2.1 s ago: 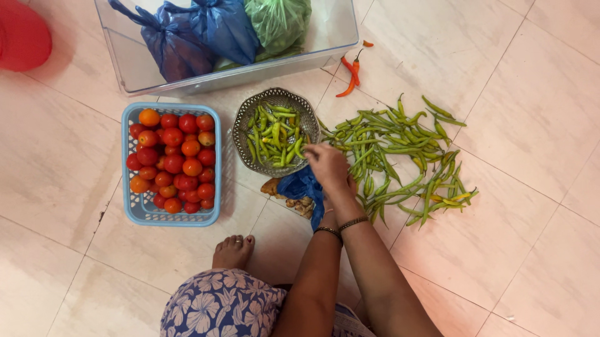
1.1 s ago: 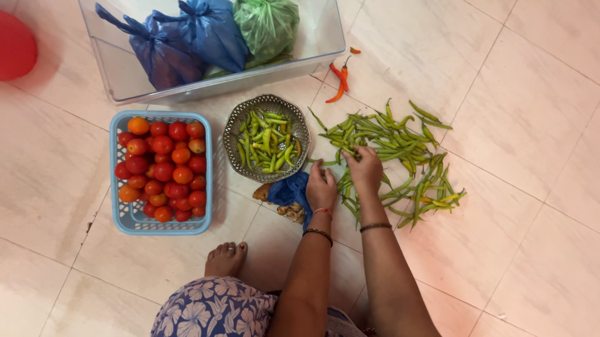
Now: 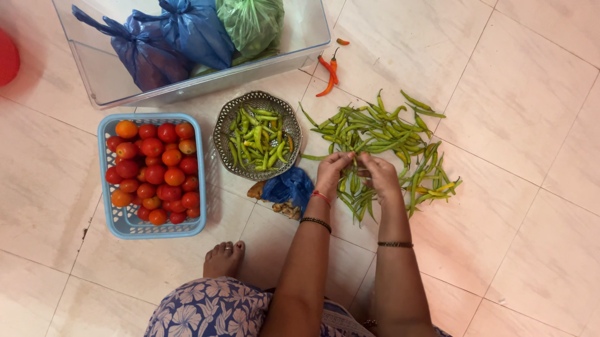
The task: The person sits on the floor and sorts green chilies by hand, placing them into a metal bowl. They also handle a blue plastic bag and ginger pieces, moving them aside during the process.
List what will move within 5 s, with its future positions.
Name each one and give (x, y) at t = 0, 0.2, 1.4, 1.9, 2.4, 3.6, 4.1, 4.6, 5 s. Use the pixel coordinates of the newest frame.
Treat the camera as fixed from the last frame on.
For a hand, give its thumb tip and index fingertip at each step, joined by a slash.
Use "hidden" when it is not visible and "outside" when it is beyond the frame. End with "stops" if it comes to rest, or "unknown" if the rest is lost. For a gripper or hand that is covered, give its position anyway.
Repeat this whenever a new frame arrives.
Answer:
small thin green chili: (354, 159) (356, 155) (382, 23) stops
left hand: (349, 153)/(351, 156) (351, 154)/(353, 157) (347, 175)/(341, 166) (337, 167)/(334, 165) (330, 169)/(325, 167) (330, 172)/(326, 165) (337, 175)/(329, 170) (343, 179)/(333, 175) (342, 178)/(334, 176)
right hand: (365, 157)/(361, 162) (356, 162)/(354, 162) (368, 175)/(376, 167) (377, 176)/(382, 173) (395, 170)/(407, 167) (391, 155)/(388, 153) (356, 176)/(370, 158) (392, 172)/(397, 168) (376, 162)/(381, 164)

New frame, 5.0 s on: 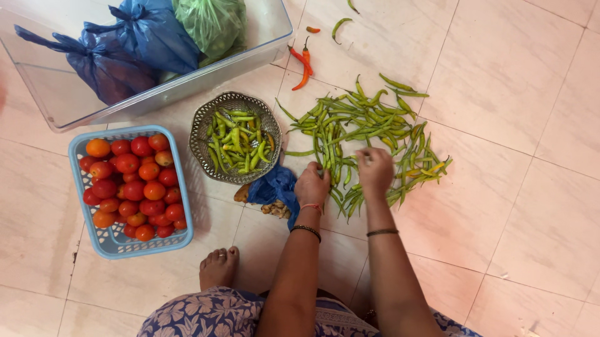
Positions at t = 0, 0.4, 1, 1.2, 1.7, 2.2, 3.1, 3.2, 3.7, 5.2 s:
left hand: (327, 170)/(319, 169) (329, 168)/(322, 169) (328, 148)/(328, 159) (319, 148)/(322, 158) (326, 165)/(321, 166) (330, 174)/(320, 169) (327, 154)/(321, 151) (329, 155)/(323, 151) (307, 154)/(302, 149) (316, 163)/(310, 157)
right hand: (359, 151)/(365, 152) (358, 155)/(362, 151) (398, 145)/(391, 144) (393, 153)/(385, 152) (346, 151)/(355, 152) (365, 141)/(362, 142) (335, 136)/(333, 136) (328, 137)/(327, 137) (265, 127)/(267, 119) (356, 116)/(354, 115)

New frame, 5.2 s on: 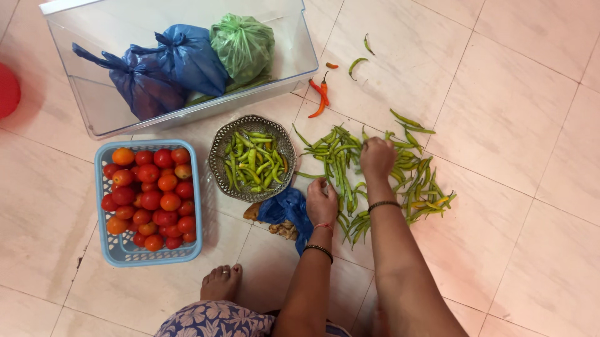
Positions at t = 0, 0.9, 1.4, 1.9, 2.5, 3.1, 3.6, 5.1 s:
left hand: (330, 185)/(324, 179) (339, 186)/(334, 179) (338, 186)/(334, 180) (338, 187)/(335, 181) (338, 188)/(335, 182) (338, 187)/(335, 182) (338, 187)/(336, 183) (325, 179)/(321, 167)
right hand: (369, 144)/(367, 143) (386, 178)/(386, 175) (380, 166)/(384, 166) (378, 171)/(379, 168) (396, 180)/(395, 177) (366, 152)/(374, 146) (365, 144)/(376, 142) (353, 162)/(355, 156)

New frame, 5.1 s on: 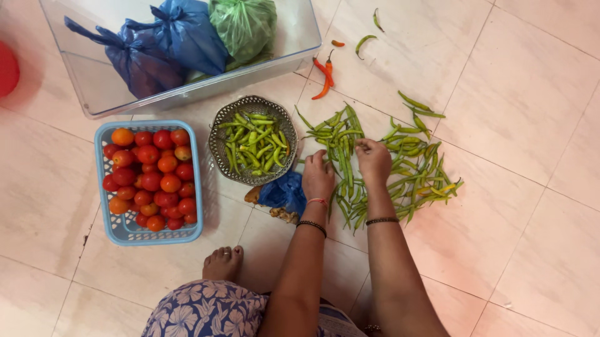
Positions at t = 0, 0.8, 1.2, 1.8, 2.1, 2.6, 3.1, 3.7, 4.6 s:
left hand: (327, 164)/(323, 151) (359, 182)/(360, 176) (331, 158)/(334, 146) (332, 164)/(325, 164) (334, 160)/(328, 158) (339, 161)/(333, 157) (337, 163)/(338, 154) (331, 161)/(336, 151) (331, 158)/(331, 153)
right hand: (356, 147)/(359, 141) (393, 158)/(398, 155) (343, 131)/(346, 125) (349, 152)/(353, 144) (388, 178)/(383, 166) (362, 154)/(371, 158) (382, 162)/(381, 158) (372, 156)/(373, 156) (358, 153)/(359, 146)

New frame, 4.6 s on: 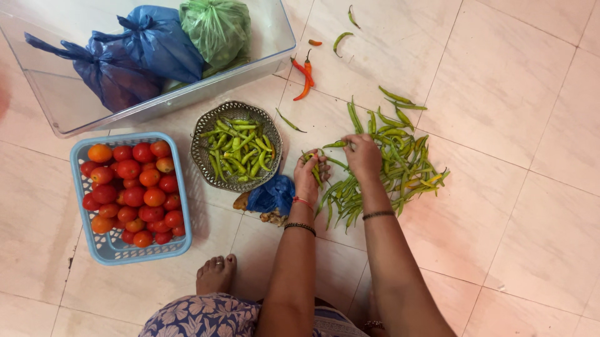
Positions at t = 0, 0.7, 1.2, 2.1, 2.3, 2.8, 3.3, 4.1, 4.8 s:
perforated metal bowl: (236, 146) (236, 146) (236, 146) (236, 146) (236, 146) (236, 146) (236, 146) (253, 142) (296, 121)
slender green chili: (289, 122) (289, 122) (289, 122) (289, 122) (286, 116) (308, 118) hidden hidden hidden
handful of green chilies: (315, 168) (314, 167) (313, 167) (302, 161) (296, 163) (306, 162) hidden hidden hidden
left hand: (315, 154)/(315, 150) (311, 155)/(313, 150) (311, 153)/(312, 149) (304, 154)/(300, 149) (303, 157)/(300, 152) (301, 148)/(302, 145) (237, 140)/(235, 134) (294, 158)/(294, 151) (327, 159)/(325, 146)
right hand: (342, 148)/(343, 141) (358, 149)/(356, 144) (353, 151)/(351, 145) (319, 146)/(326, 145) (295, 129)/(301, 127) (314, 129)/(318, 127) (268, 148)/(270, 141) (363, 151)/(369, 150) (381, 147)/(384, 141)

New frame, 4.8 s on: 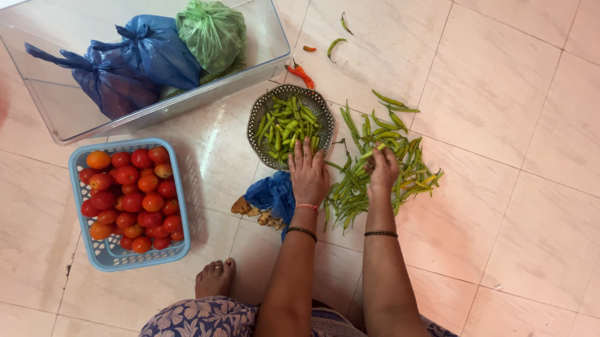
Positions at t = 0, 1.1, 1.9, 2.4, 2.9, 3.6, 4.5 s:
long light green chili: hidden hidden (379, 123) (329, 128) (284, 137) stops
left hand: (322, 164)/(321, 151) (318, 153)/(316, 141) (262, 156)/(248, 149) (264, 158)/(250, 150) (266, 158)/(252, 151) stops
right hand: (376, 151)/(378, 146) (366, 124)/(378, 120) (397, 111)/(391, 110) (323, 128)/(324, 125) (318, 122)/(323, 114) (394, 126)/(397, 119) (349, 131)/(347, 125)

